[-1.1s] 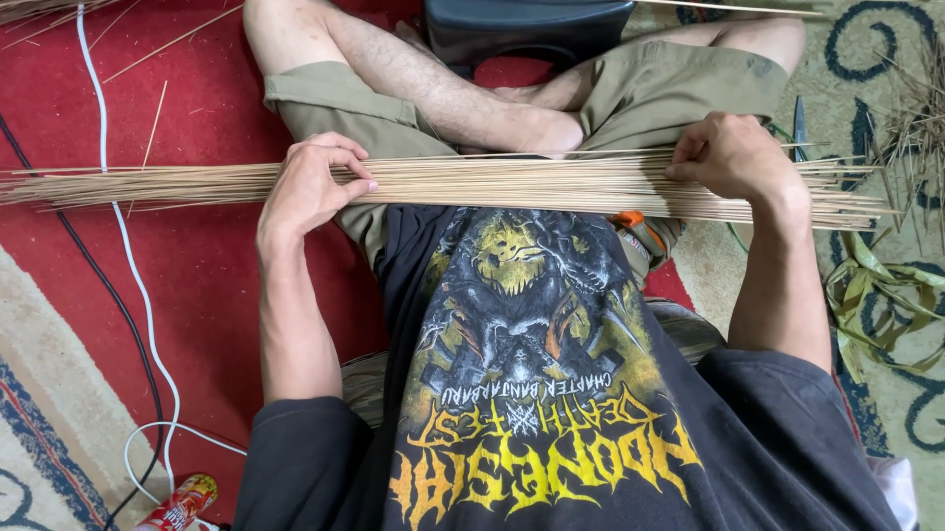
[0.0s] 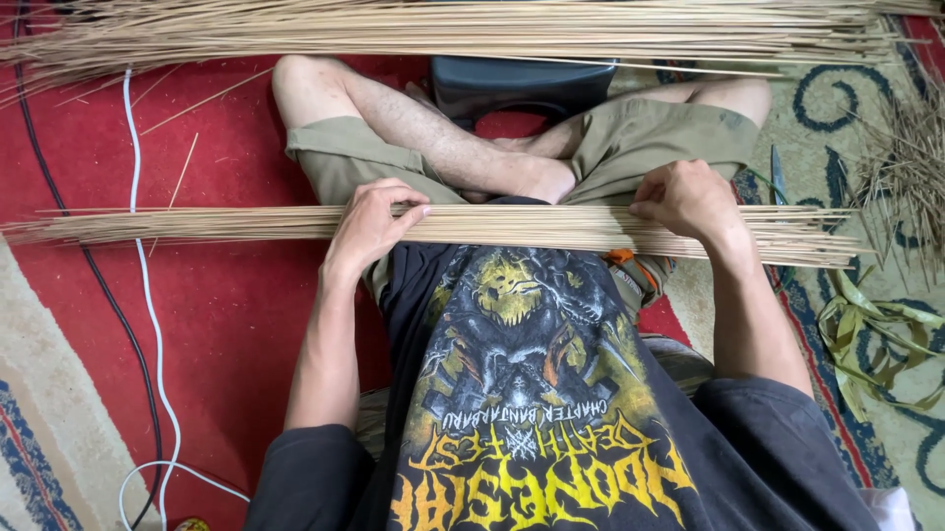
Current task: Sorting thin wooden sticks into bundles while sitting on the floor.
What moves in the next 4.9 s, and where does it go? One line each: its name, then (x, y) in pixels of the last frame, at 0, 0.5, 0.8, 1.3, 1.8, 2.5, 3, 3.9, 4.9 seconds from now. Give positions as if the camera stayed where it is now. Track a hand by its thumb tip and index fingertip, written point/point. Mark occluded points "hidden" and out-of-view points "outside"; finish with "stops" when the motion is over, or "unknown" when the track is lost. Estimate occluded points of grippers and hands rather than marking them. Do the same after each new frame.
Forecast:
single thin wooden stick: hidden hidden hidden hidden hidden hidden hidden (496, 110) (484, 176)
left hand: (424, 209)/(428, 204) (421, 176)/(423, 163) (424, 114)/(426, 106) (445, 65)/(445, 54) (452, 67)/(453, 45) (451, 59)/(457, 53) (448, 60)/(447, 57) (396, 120)/(397, 115) (388, 187)/(389, 182)
right hand: (636, 213)/(637, 204) (612, 167)/(619, 154) (621, 129)/(630, 110) (598, 71)/(607, 48) (587, 61)/(588, 48) (587, 58)/(594, 61) (594, 62)/(600, 62) (626, 115)/(630, 115) (631, 179)/(633, 173)

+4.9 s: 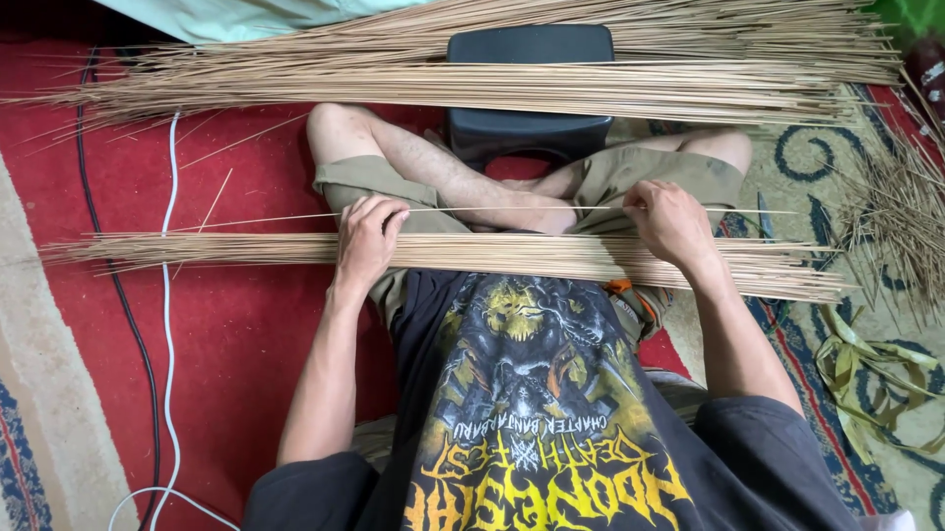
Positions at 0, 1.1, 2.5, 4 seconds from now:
left hand: (407, 214)/(409, 210) (411, 245)/(412, 241) (425, 243)/(421, 236) (473, 116)/(472, 113)
right hand: (628, 214)/(630, 210) (631, 246)/(633, 241) (621, 252)/(617, 245) (582, 118)/(588, 116)

